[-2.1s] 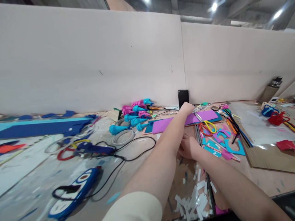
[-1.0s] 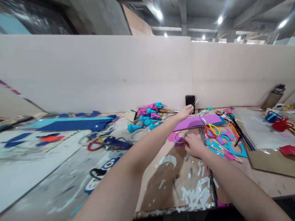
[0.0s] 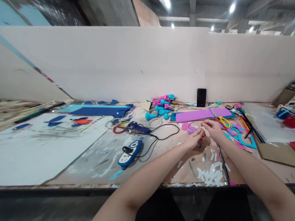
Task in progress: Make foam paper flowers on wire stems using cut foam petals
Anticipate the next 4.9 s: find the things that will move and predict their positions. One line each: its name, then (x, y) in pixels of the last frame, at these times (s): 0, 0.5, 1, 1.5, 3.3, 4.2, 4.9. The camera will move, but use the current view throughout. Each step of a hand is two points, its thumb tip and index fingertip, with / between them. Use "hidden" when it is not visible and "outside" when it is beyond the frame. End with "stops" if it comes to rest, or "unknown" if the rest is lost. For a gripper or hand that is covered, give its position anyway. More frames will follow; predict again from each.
thin wire stem: (202, 128) (203, 129) (203, 129) (201, 129) (197, 118) (196, 122) (199, 124)

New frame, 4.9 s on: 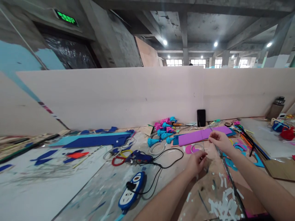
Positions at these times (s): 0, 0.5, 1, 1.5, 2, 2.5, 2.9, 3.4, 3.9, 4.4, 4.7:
thin wire stem: (203, 145) (208, 145) (210, 147) (210, 149) (211, 144) (211, 140) (212, 141) (211, 140) (198, 132) (192, 130) (187, 126)
left hand: (207, 157)/(208, 156) (208, 162)/(209, 162) (208, 163)/(210, 163) (211, 163)/(211, 164) (209, 135)/(207, 128) (211, 135)/(212, 133) (211, 136)/(212, 136) (210, 134)/(209, 133) (197, 127)/(195, 125) (192, 126)/(190, 124) (187, 124)/(185, 122)
right hand: (207, 139)/(209, 139) (207, 143)/(207, 141) (209, 144)/(209, 144) (210, 146)/(210, 146) (210, 147)/(211, 147) (209, 148)/(210, 148) (209, 148)/(208, 149) (210, 147)/(209, 148) (222, 125)/(220, 125) (208, 125)/(210, 122) (207, 133)/(204, 132)

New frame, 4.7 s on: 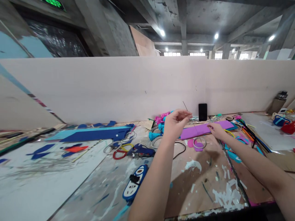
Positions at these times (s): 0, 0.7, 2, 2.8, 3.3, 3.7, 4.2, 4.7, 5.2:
thin wire stem: (192, 118) (196, 129) (200, 130) (196, 137) (199, 145) (206, 146) (212, 143) (210, 144) (208, 142)
left hand: (192, 117)/(189, 115) (198, 123)/(196, 122) (202, 126)/(198, 123) (186, 128)/(182, 130) (192, 142)/(189, 143) (202, 151)/(203, 150) (208, 144)/(209, 146) (206, 144)/(207, 145) (206, 142)/(206, 144)
right hand: (209, 127)/(207, 126) (201, 154)/(200, 154) (201, 157)/(198, 158) (208, 145)/(203, 146) (209, 147)/(205, 147) (209, 147)/(207, 150) (218, 143)/(217, 147) (214, 143)/(212, 145) (210, 142)/(210, 141)

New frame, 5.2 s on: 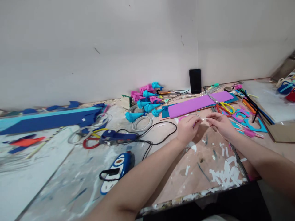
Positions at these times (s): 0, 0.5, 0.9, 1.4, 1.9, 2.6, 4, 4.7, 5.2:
thin wire stem: (204, 120) (209, 117) (207, 111) (208, 115) (207, 118) stops
left hand: (201, 120)/(202, 122) (206, 126)/(207, 127) (195, 116)/(193, 113) (197, 118)/(196, 117) (202, 121)/(201, 120) (202, 121)/(201, 119) (203, 120)/(199, 119) (203, 119)/(199, 118) (204, 123)/(202, 119)
right hand: (206, 120)/(206, 118) (211, 113)/(212, 115) (218, 107)/(221, 108) (214, 112)/(216, 111) (209, 117)/(212, 117) stops

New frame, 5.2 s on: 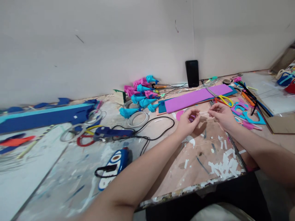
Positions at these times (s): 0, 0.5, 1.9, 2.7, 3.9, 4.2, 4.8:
thin wire stem: (206, 113) (205, 116) (205, 115) (206, 114) (206, 114) (206, 115) (208, 121)
left hand: (201, 116)/(200, 113) (203, 119)/(203, 120) (202, 117)/(200, 115) (200, 115)/(198, 114) (201, 114)/(198, 114) (203, 117)/(200, 117) (205, 134)/(207, 131)
right hand: (206, 112)/(211, 110) (204, 116)/(208, 114) (207, 113)/(211, 112) (207, 112)/(212, 111) (207, 113)/(210, 113) (206, 115)/(210, 113) (207, 119)/(211, 115)

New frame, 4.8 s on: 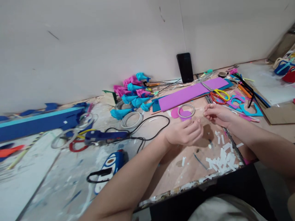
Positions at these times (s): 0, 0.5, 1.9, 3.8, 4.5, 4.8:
thin wire stem: (203, 117) (203, 111) (206, 109) (202, 111) stops
left hand: (200, 131)/(202, 128) (200, 116)/(199, 117) (199, 116)/(197, 115) (198, 119)/(198, 122) (200, 115)/(195, 118) (195, 114)/(194, 117)
right hand: (202, 115)/(206, 110) (203, 109)/(208, 105) (202, 112)/(207, 108) (203, 109)/(209, 107) (203, 108)/(210, 105) (203, 108)/(210, 104)

